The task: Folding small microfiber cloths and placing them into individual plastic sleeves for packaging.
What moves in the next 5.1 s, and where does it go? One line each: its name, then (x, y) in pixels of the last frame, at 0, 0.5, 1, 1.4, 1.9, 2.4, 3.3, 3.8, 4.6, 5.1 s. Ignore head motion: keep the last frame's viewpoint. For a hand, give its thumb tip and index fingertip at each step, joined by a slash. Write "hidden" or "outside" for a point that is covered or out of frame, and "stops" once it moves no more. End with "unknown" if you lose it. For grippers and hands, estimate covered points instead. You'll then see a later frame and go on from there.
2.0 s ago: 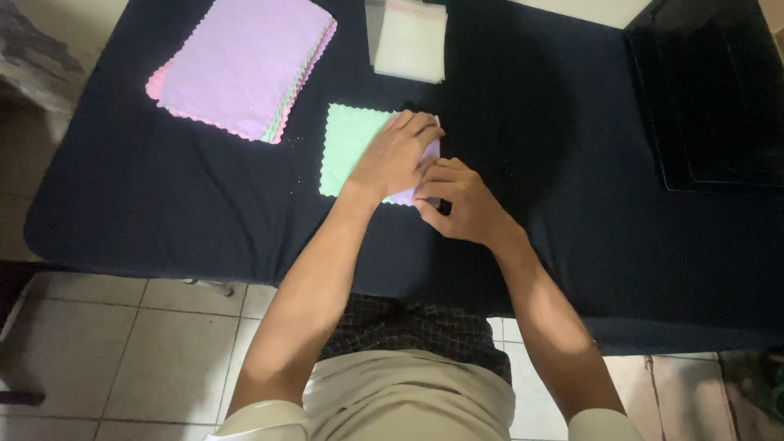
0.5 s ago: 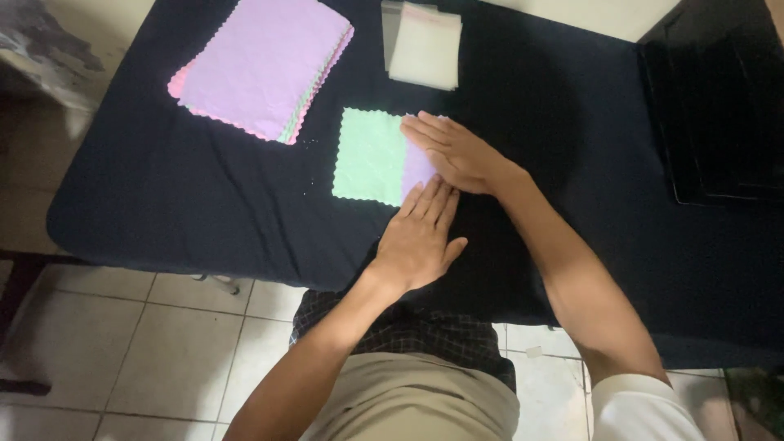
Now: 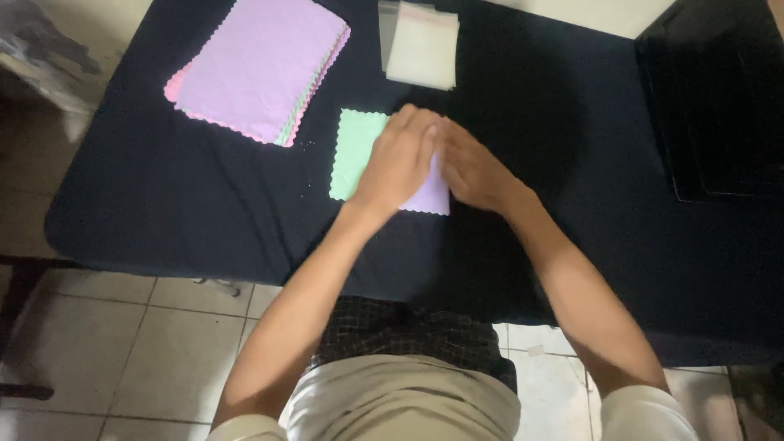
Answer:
lilac and green cloth set: (390, 160) (390, 160) (390, 160) (390, 160) (395, 164) (402, 160) (426, 163) stops
left hand: (439, 131)/(440, 136) (456, 127)/(449, 148) (440, 116)/(443, 123) (350, 114)/(362, 109) (356, 117)/(361, 109) (374, 106)/(382, 86) (435, 111)/(446, 116) (438, 115)/(452, 104) (443, 149)/(445, 137) (444, 208)/(442, 173)
right hand: (435, 163)/(414, 142) (428, 221)/(402, 188) (432, 248)/(399, 216) (395, 202)/(389, 199) (341, 192)/(344, 190) (369, 179)/(345, 169) (442, 199)/(436, 196) (449, 203)/(441, 198) (440, 209)/(434, 211) (464, 181)/(454, 173)

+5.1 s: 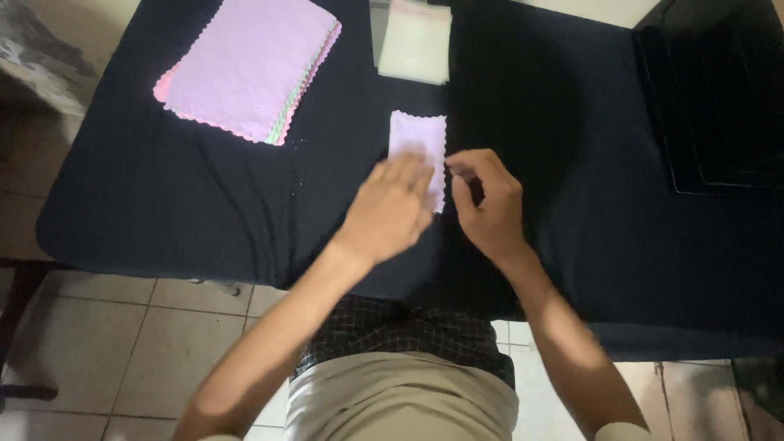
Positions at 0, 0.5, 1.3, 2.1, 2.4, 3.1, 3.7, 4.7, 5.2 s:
lilac and green cloth set: (416, 162) (416, 162) (416, 162) (416, 162) (416, 162) (416, 163) (414, 170) (412, 185) (413, 188)
left hand: (435, 203)/(433, 168) (443, 247)/(431, 205) (429, 158)/(431, 150) (434, 99)/(427, 133) (427, 103)/(432, 127) (402, 126)/(399, 115) (399, 147)/(409, 134) (401, 193)/(406, 171) (404, 201)/(406, 159)
right hand: (454, 175)/(444, 167) (415, 173)/(385, 155) (407, 161)/(395, 128) (412, 233)/(381, 193) (414, 253)/(380, 217) (434, 130)/(436, 123) (430, 146)/(429, 135) (426, 197)/(413, 174) (403, 216)/(403, 174)

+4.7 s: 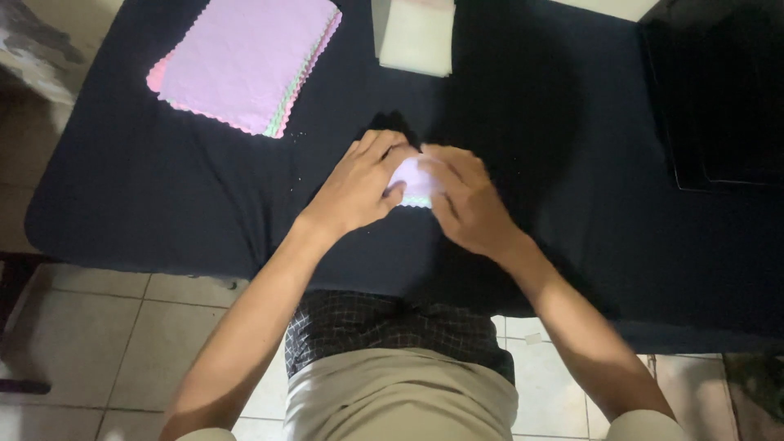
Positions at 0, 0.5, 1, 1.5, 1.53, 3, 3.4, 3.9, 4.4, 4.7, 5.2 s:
clear plastic sleeve: hidden hidden hidden (416, 37) (416, 37) (441, 105) (436, 110) (424, 96) (416, 80) stops
left hand: (404, 188)/(410, 165) (407, 196)/(410, 153) (408, 191)/(408, 146) (395, 174)/(395, 152) (396, 174)/(395, 154) (435, 106)/(426, 103) (425, 94)/(440, 97) (392, 68)/(420, 87) (412, 78)/(416, 64) (393, 66)/(394, 71) (379, 62)/(396, 31)
right hand: (430, 192)/(417, 169) (406, 211)/(407, 168) (433, 117)/(427, 101) (436, 69)/(427, 79) (436, 65)/(427, 77) (472, 79)/(484, 45) (451, 97)/(476, 41) (440, 106)/(459, 55) (442, 106)/(420, 90) (496, 71)/(439, 71) (449, 91)/(446, 88)

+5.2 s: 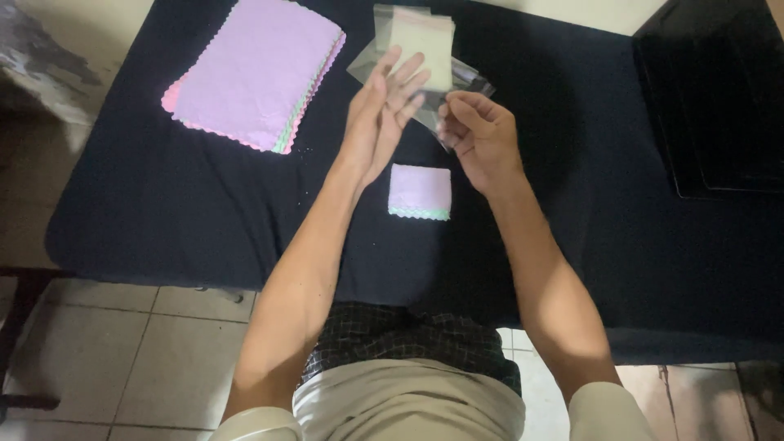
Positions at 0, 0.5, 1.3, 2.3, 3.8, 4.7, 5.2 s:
clear plastic sleeve: (419, 88) (378, 95) (371, 95) stops
left hand: (383, 77)/(398, 48) (356, 67)/(354, 42) (349, 63)/(342, 36) (333, 63)/(353, 35) (349, 63)/(346, 37) (336, 64)/(329, 37) (333, 63)/(325, 40)
right hand: (450, 103)/(447, 100) (415, 122)/(418, 116) (410, 153)/(393, 112) (411, 156)/(376, 122) (419, 143)/(387, 107) (421, 176)/(421, 164) (424, 184)/(425, 176)

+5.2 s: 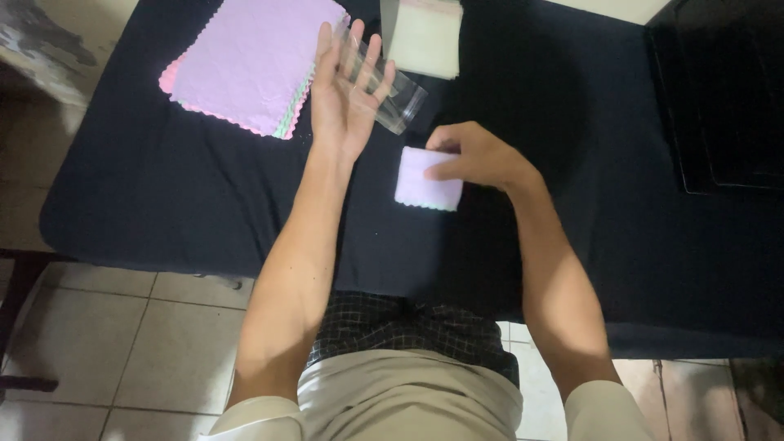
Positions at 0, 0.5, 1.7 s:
lilac and green cloth set: (430, 179) (477, 94) (407, 120)
left hand: (337, 44)/(330, 20) (331, 46)/(320, 30) (324, 50)/(348, 18)
right hand: (428, 174)/(430, 165) (474, 94)/(484, 76) (399, 118)/(400, 115)

